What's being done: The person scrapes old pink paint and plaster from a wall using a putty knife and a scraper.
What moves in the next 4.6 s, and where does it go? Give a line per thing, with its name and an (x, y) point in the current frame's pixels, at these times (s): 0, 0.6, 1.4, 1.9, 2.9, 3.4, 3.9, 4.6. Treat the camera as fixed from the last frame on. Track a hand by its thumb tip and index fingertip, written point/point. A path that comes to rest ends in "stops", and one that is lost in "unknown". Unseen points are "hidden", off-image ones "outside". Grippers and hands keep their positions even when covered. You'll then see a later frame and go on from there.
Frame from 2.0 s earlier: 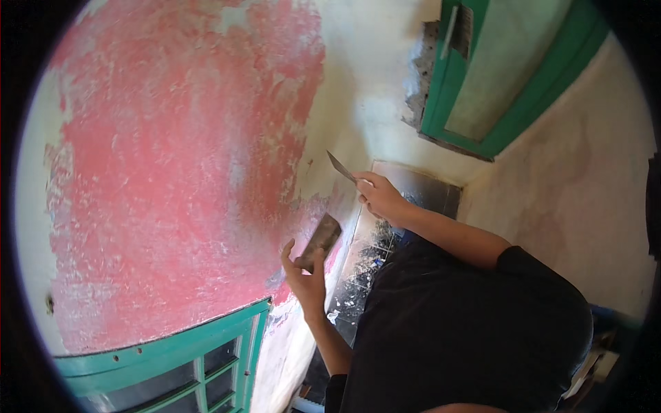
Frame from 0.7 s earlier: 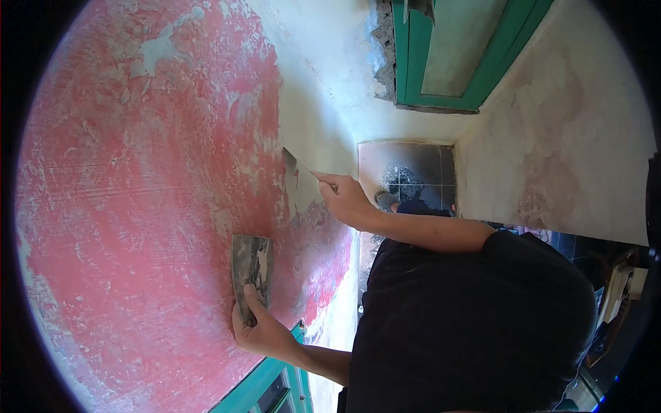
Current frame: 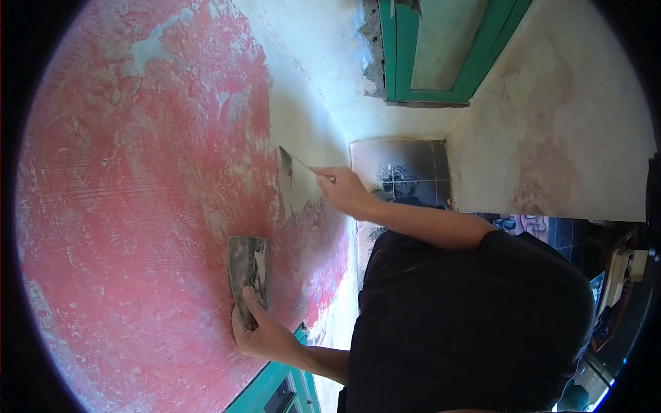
narrow putty knife: (299, 164) (298, 161) (337, 205) (336, 203) (346, 228) (341, 280) (342, 275) (351, 277)
wide rectangular scraper pad: (248, 277) (281, 264) (317, 249) (355, 223) (342, 169) (339, 184) (301, 185) (311, 200)
right hand: (320, 176)/(311, 166) (314, 168)/(308, 158) (340, 199)/(335, 198) (351, 218)/(351, 220) (350, 166)/(345, 170) (347, 188)/(334, 183) (304, 202)/(298, 181) (305, 199)/(308, 196)

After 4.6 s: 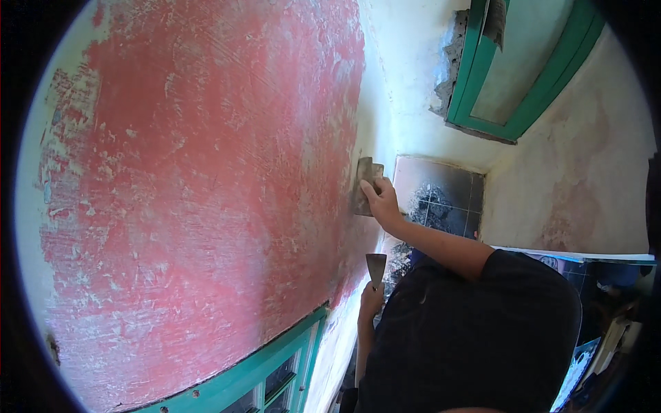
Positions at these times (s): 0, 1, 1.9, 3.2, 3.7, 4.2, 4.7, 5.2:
narrow putty knife: (376, 276) (379, 261) (372, 244) (367, 246) stops
wide rectangular scraper pad: (367, 186) (362, 193) (367, 171) (365, 167) (370, 140) stops
left hand: (383, 283)/(380, 287) (381, 270)/(381, 277) (371, 261)/(370, 271) stops
right hand: (362, 183)/(364, 182) (361, 178)/(369, 161) (362, 160)/(368, 147) (364, 156)/(370, 142) (368, 136)/(375, 124) (370, 130)/(392, 116) (369, 127)/(380, 126) (370, 133)/(382, 129)

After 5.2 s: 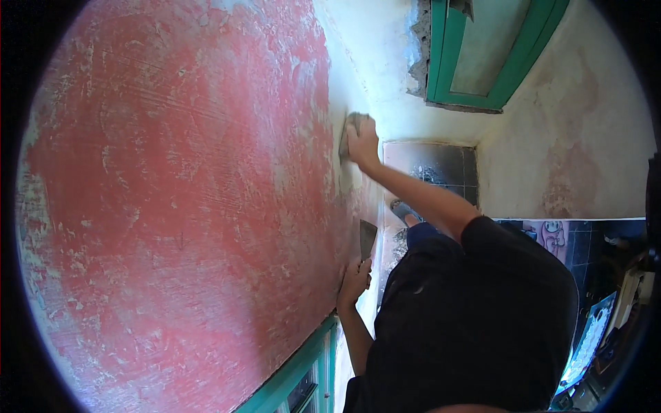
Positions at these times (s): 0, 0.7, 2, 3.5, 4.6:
wide rectangular scraper pad: (352, 136) (347, 182) (343, 188) (346, 196) (349, 134)
right hand: (348, 131)/(360, 124) (340, 167)/(350, 150) (339, 165)/(349, 144) (339, 174)/(347, 152) (344, 126)/(356, 117)

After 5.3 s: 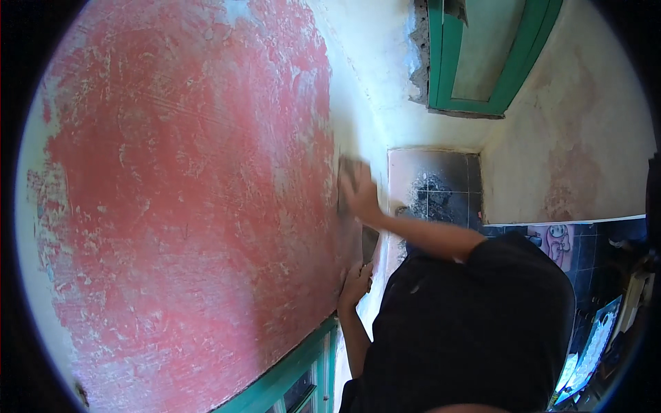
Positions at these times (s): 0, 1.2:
wide rectangular scraper pad: (349, 183) (345, 141)
right hand: (346, 172)/(355, 156) (339, 132)/(347, 120)

